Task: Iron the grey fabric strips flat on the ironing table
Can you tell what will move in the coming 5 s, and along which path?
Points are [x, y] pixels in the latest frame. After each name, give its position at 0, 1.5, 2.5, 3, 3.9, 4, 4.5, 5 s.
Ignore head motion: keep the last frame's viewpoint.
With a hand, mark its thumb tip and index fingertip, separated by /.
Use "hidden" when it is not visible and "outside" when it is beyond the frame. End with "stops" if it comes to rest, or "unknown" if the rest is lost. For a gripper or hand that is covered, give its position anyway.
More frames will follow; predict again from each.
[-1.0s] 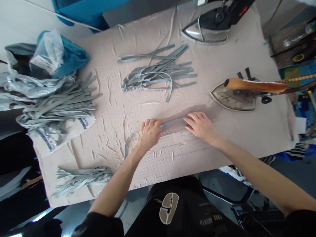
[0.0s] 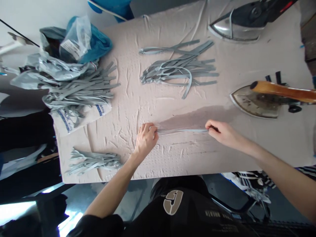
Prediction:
steam iron with wooden handle: [259, 98] [259, 98] [245, 110] [219, 123] [185, 124] [185, 123] [174, 125] [162, 129]
knotted grey fabric strip: [161, 131] [160, 123] [160, 123] [157, 124] [150, 125] [149, 126] [153, 129] [148, 137]
left hand: [154, 133]/[157, 132] [192, 134]/[198, 123] [193, 135]/[200, 124] [190, 136]/[195, 125] [161, 132]/[166, 129] [159, 132]/[163, 129] [150, 131]/[152, 132] [146, 135]/[150, 134]
right hand: [210, 130]/[210, 132] [206, 137]/[199, 126] [247, 108]/[264, 90] [223, 127]/[234, 105] [187, 127]/[195, 104] [186, 127]/[194, 104] [177, 129]/[184, 103] [163, 133]/[168, 107]

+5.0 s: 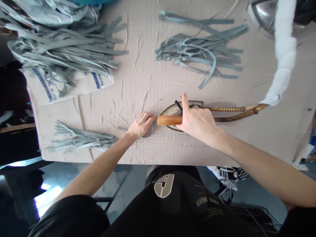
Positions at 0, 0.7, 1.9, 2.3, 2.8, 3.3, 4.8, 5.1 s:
steam iron with wooden handle: [175, 117] [168, 117] [261, 113] [268, 114] [268, 114] [268, 114] [268, 114] [261, 113]
knotted grey fabric strip: [153, 123] [147, 124] [157, 115] [165, 118] [221, 104] [158, 113] [159, 116] [157, 117]
left hand: [150, 120]/[156, 120] [147, 118]/[149, 121] [148, 112]/[148, 110] [159, 123]/[157, 123] [219, 82]/[210, 85] [147, 109]/[144, 110] [202, 115]/[201, 103] [202, 115]/[201, 103]
right hand: [174, 121]/[185, 94] [171, 118]/[175, 98] [261, 107]/[285, 96] [187, 138]/[182, 129] [244, 121]/[234, 123] [208, 115]/[207, 119] [216, 127]/[212, 116] [264, 107]/[295, 95]

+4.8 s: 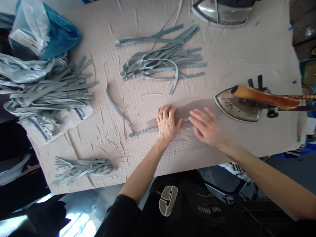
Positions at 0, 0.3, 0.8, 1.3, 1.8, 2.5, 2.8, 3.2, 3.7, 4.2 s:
steam iron with wooden handle: [242, 102] [241, 101] [205, 120] [194, 119] [180, 121] [159, 125] [157, 126] [150, 128] [147, 128] [147, 129]
knotted grey fabric strip: [138, 132] [138, 132] [138, 132] [134, 133] [130, 133] [120, 119] [112, 120] [113, 121] [113, 123] [113, 125]
left hand: [181, 118]/[177, 107] [182, 118]/[176, 107] [180, 118]/[176, 106] [167, 121]/[165, 109] [158, 124]/[156, 112] [142, 128]/[139, 117] [136, 130]/[134, 122] [133, 131]/[133, 130] [130, 131]/[134, 134] [127, 133]/[130, 134]
right hand: [196, 128]/[188, 118] [238, 95]/[267, 75] [204, 126]/[220, 98] [195, 124]/[206, 97] [176, 127]/[186, 101] [156, 132]/[164, 104] [157, 132]/[160, 102] [150, 133]/[153, 104] [145, 134]/[150, 104] [148, 134]/[150, 104]

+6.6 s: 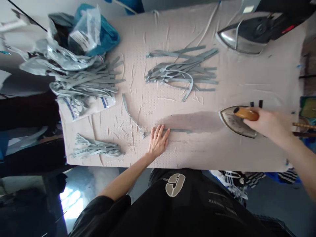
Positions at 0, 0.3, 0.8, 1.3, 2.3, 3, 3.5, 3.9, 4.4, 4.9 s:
steam iron with wooden handle: [241, 121] [242, 119] [249, 121] [249, 121] [243, 119] [202, 130] [189, 130] [169, 130] [158, 130] [157, 131]
knotted grey fabric strip: [144, 131] [146, 134] [147, 133] [147, 133] [147, 132] [146, 133] [143, 129] [133, 123] stops
left hand: [166, 139]/[169, 130] [170, 133]/[171, 127] [182, 128]/[181, 127] [182, 126]/[180, 125] [184, 126]/[178, 123] [176, 126]/[171, 123] [162, 126]/[158, 125] [152, 127]/[148, 126] [144, 129]/[146, 127] [142, 128]/[145, 127]

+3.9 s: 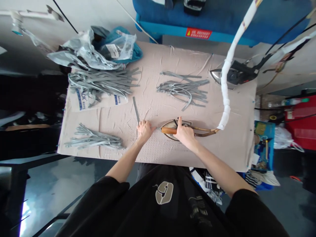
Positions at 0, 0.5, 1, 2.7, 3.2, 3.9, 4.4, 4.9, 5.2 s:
steam iron with wooden handle: [171, 130] [163, 129] [162, 129] [225, 140] [226, 139] [228, 132] stops
knotted grey fabric strip: [139, 121] [138, 120] [139, 121] [222, 85] hidden hidden hidden hidden hidden
knotted grey fabric strip: hidden hidden hidden hidden hidden [114, 142] [118, 175] [157, 224] outside
left hand: [155, 127]/[151, 126] [148, 128]/[149, 127] [147, 126]/[148, 126] [218, 70]/[226, 60] unknown
right hand: [174, 133]/[181, 116] [165, 131]/[171, 115] [165, 131]/[172, 115] [225, 139]/[226, 136] [227, 135]/[229, 133] [198, 145]/[199, 134] [180, 169]/[175, 155] [165, 232]/[170, 214] outside/[167, 227]

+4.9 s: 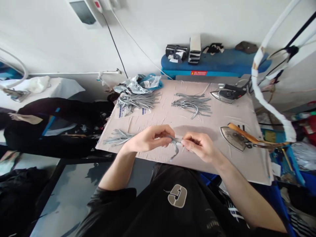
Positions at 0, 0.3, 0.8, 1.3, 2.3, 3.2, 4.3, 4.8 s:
steam iron with wooden handle: [236, 136] [236, 136] [236, 136] [236, 136] [236, 136] [236, 136] [220, 140] [212, 139]
knotted grey fabric strip: [177, 142] [181, 142] [181, 141] [165, 152] [176, 133] [173, 130] stops
left hand: [172, 139]/[172, 139] [181, 140]/[180, 143] [177, 141]/[174, 144] [155, 149]/[153, 151] [171, 132]/[172, 131] [197, 142]/[200, 137] [197, 143]/[203, 138] [196, 143]/[200, 138]
right hand: [181, 143]/[184, 149] [183, 142]/[182, 146] [192, 148]/[194, 152] [206, 161]/[208, 165] unknown

